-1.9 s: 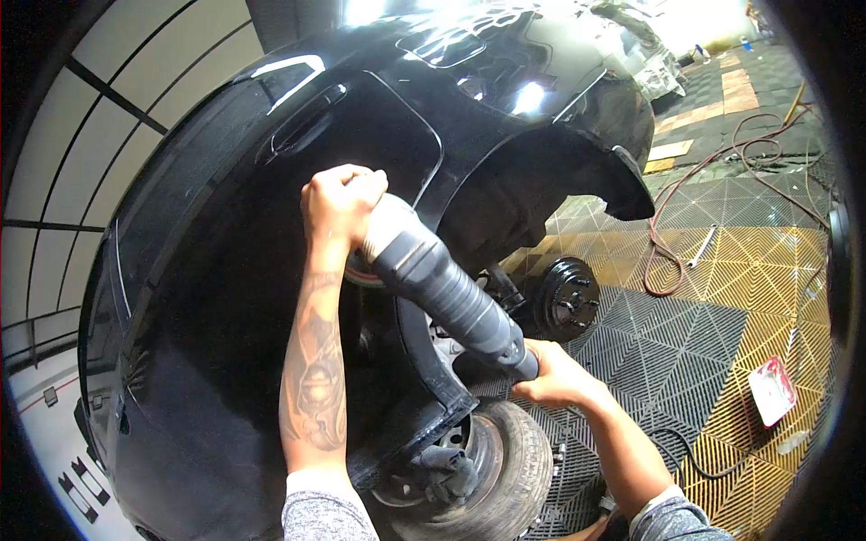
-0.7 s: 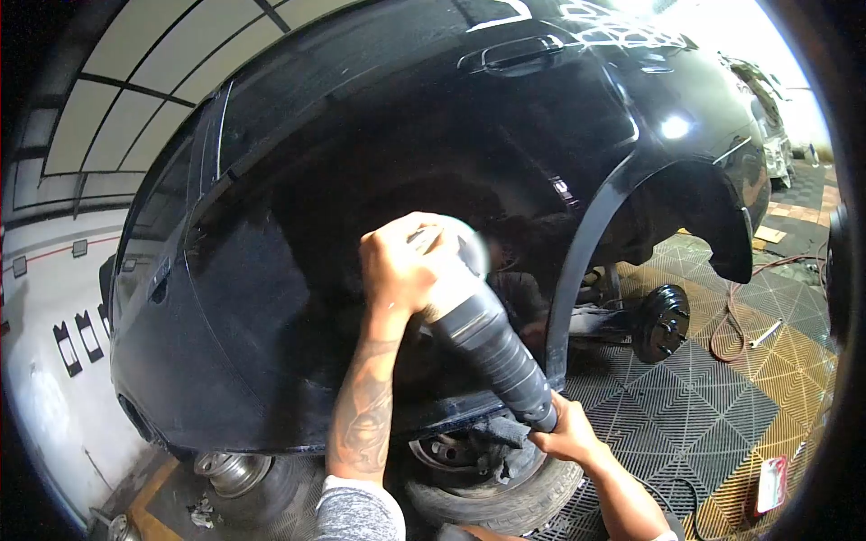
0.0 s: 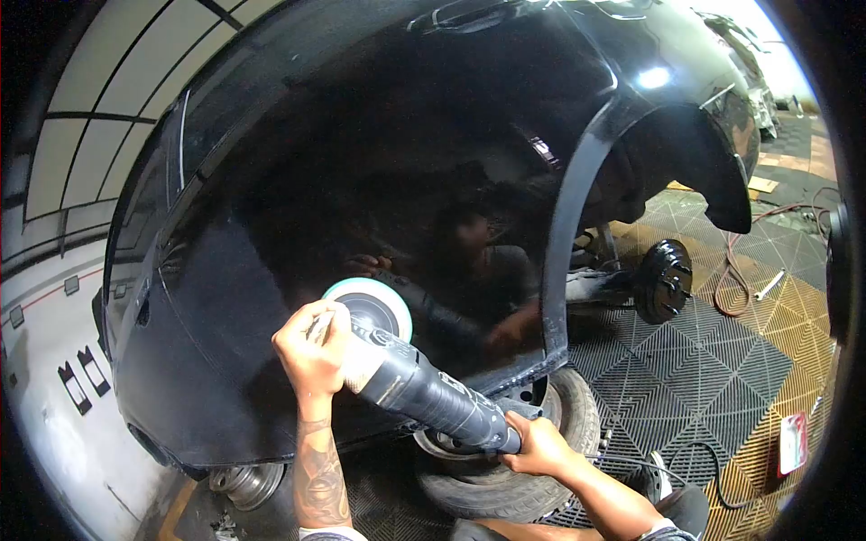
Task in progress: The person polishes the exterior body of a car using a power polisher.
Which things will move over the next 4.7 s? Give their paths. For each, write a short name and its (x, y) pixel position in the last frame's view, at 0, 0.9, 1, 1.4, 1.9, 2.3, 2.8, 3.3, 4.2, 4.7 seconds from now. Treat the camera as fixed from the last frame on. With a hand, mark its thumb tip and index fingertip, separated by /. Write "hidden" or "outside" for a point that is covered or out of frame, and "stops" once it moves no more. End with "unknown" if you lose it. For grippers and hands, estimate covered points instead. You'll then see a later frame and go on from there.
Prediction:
black power polisher: (409, 383) (540, 340) (533, 349) (560, 342) (515, 325) (485, 283) (594, 187) (648, 136) (656, 141) (625, 181)
left hand: (339, 311)/(335, 307) (524, 241)/(512, 232) (511, 256)/(500, 247) (566, 246)/(552, 237) (460, 216)/(447, 210) (451, 176)/(439, 175) (558, 458)/(595, 434) outside outside (560, 151)/(462, 44)
right hand: (499, 458)/(502, 426) (576, 434)/(575, 399) (569, 438)/(568, 405) (577, 434)/(575, 399) (547, 424)/(583, 337) (489, 338)/(497, 245) (589, 224)/(607, 113) (621, 122)/(639, 43) (628, 119)/(650, 49) (601, 197)/(628, 97)

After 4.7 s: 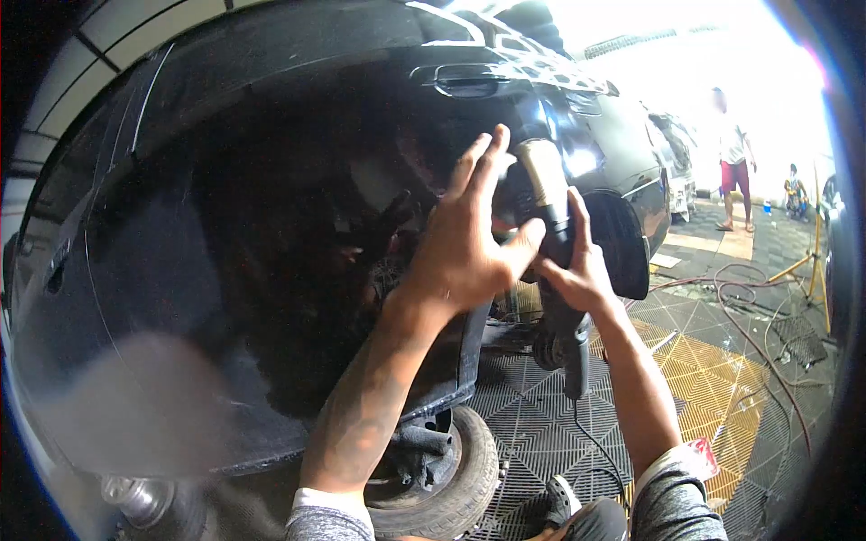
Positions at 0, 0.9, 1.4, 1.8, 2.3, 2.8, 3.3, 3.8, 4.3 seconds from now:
black power polisher: (558, 250) (337, 321) (455, 280) (549, 214) (571, 249) (473, 294) (395, 366) (491, 335) (488, 337)
left hand: (537, 225)/(496, 128) (262, 206)/(258, 186) (410, 153)/(407, 140) (522, 101)/(517, 97) (576, 150)/(569, 145) (472, 184)/(469, 164) (336, 272)/(342, 253) (491, 228)/(484, 218) (478, 239)/(473, 226)
right hand: (536, 259)/(576, 189) (420, 422)/(431, 359) (502, 395)/(508, 341) (582, 320)/(584, 280) (569, 359)/(590, 313) (493, 424)/(507, 352) (450, 460)/(450, 391) (499, 438)/(498, 410) (505, 434)/(500, 408)

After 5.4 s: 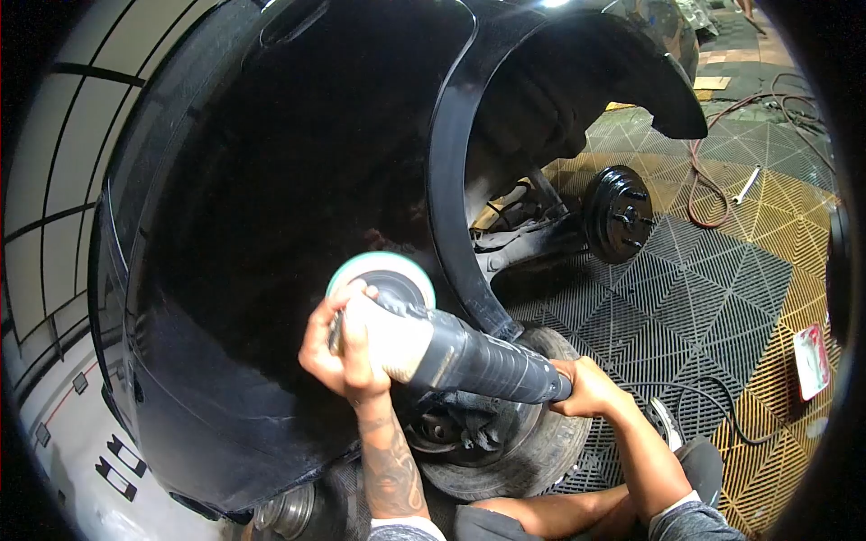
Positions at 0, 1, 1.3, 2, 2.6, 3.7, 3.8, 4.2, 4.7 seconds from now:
black power polisher: (453, 354) (470, 343) (469, 324) (476, 382) (480, 358) (437, 368) (432, 367) (454, 314) (511, 126)
left hand: (349, 316)/(347, 285) (378, 298)/(374, 267) (376, 263)/(375, 235) (410, 380)/(404, 356) (398, 340)/(391, 305) (344, 346)/(338, 314) (337, 337)/(331, 305) (354, 235)/(359, 206) outside
right hand: (555, 404)/(542, 375) (555, 401)/(542, 374) (556, 397)/(549, 374) (565, 404)/(558, 385) (570, 395)/(560, 375) (544, 410)/(537, 390) (540, 413)/(533, 393) (546, 400)/(543, 374) (603, 289)/(604, 275)

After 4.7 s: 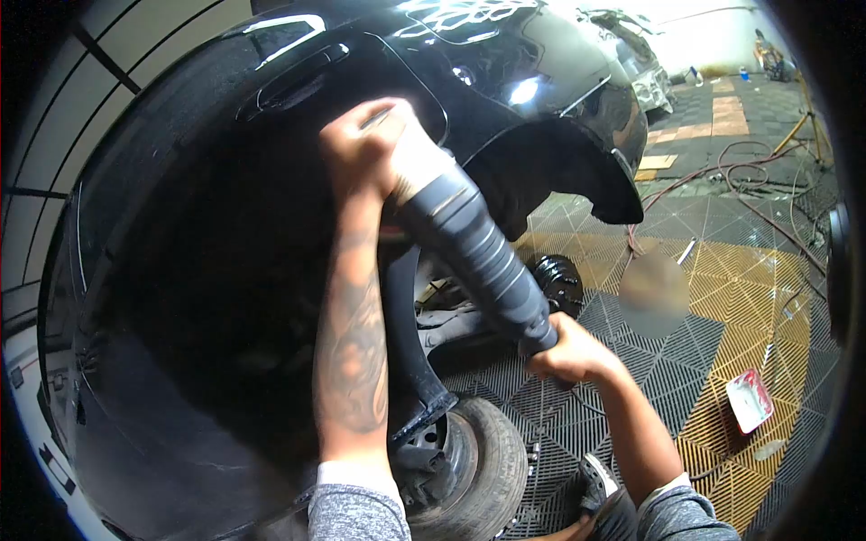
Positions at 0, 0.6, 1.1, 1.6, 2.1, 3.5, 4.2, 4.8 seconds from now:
black power polisher: (463, 237) (429, 364) (352, 446) (358, 467) (415, 426) (420, 297) (397, 379) (462, 188)
left hand: (399, 110)/(396, 104) (365, 308)/(361, 290) (284, 443)/(279, 424) (287, 469)/(278, 449) (348, 408)/(342, 382) (344, 195)/(338, 182) (305, 315)/(309, 293) (398, 70)/(398, 67)
right hand: (529, 367)/(531, 355) (505, 443)/(505, 431) (455, 473)/(451, 458) (468, 483)/(454, 461) (507, 464)/(493, 442) (516, 403)/(515, 387) (493, 448)/(491, 392) (523, 306)/(539, 241)

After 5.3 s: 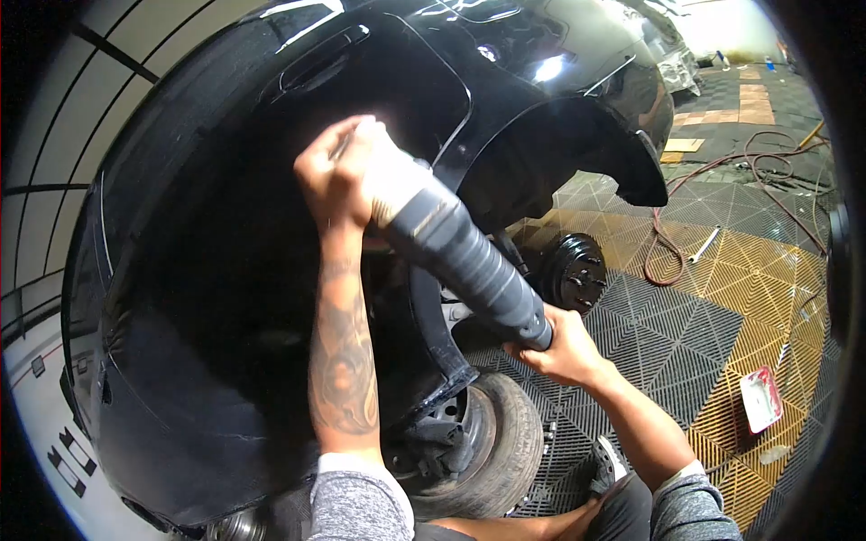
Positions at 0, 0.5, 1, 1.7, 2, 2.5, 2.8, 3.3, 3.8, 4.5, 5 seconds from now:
black power polisher: (447, 241) (439, 383) (402, 340) (446, 195) (476, 161) (500, 154) (500, 168) (475, 192) (434, 216) (445, 228) (485, 155)
left hand: (365, 127)/(365, 120) (363, 353)/(362, 329) (340, 258)/(349, 245) (477, 494)/(484, 481) (483, 517)/(491, 510) (498, 516)/(505, 507) (498, 518)/(503, 510) (495, 523)/(501, 518) (495, 529)/(499, 527) (499, 524)/(506, 518) (500, 527)/(505, 518)
right hand: (515, 351)/(516, 313) (518, 424)/(516, 401) (420, 390)/(422, 295) (430, 213)/(430, 103) (446, 173)/(462, 66) (462, 152)/(485, 59) (466, 172)/(489, 71) (451, 205)/(473, 92) (427, 251)/(436, 128) (440, 261)/(446, 137) (452, 164)/(477, 62)

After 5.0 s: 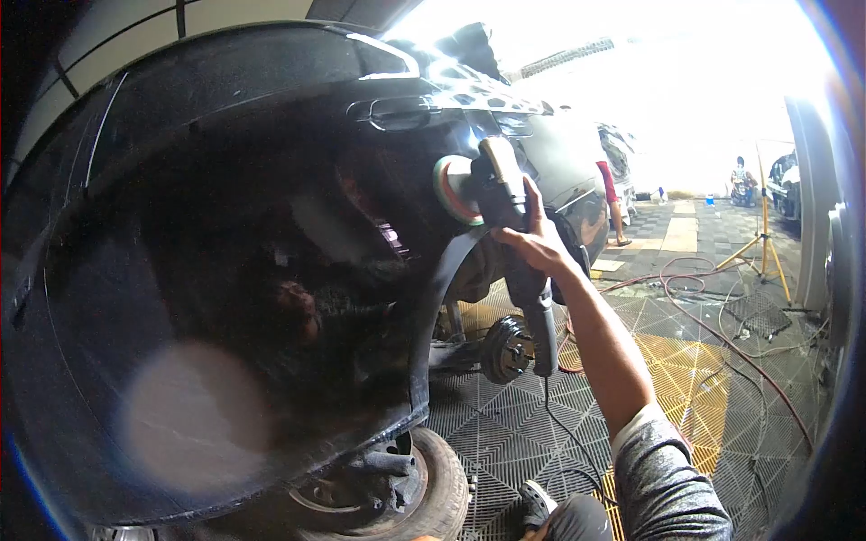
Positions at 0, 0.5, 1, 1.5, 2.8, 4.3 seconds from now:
black power polisher: (514, 237) (391, 288) (365, 336) (478, 273) (275, 380) (384, 348)
left hand: outside (368, 304)/(322, 248) (290, 230)/(292, 212) (451, 163)/(447, 154) (210, 291)/(219, 268) (364, 251)/(368, 240)
right hand: (496, 236)/(526, 177) (392, 341)/(413, 256) (413, 419)/(426, 326) (502, 362)/(512, 317) (342, 477)/(353, 406) (418, 452)/(428, 390)

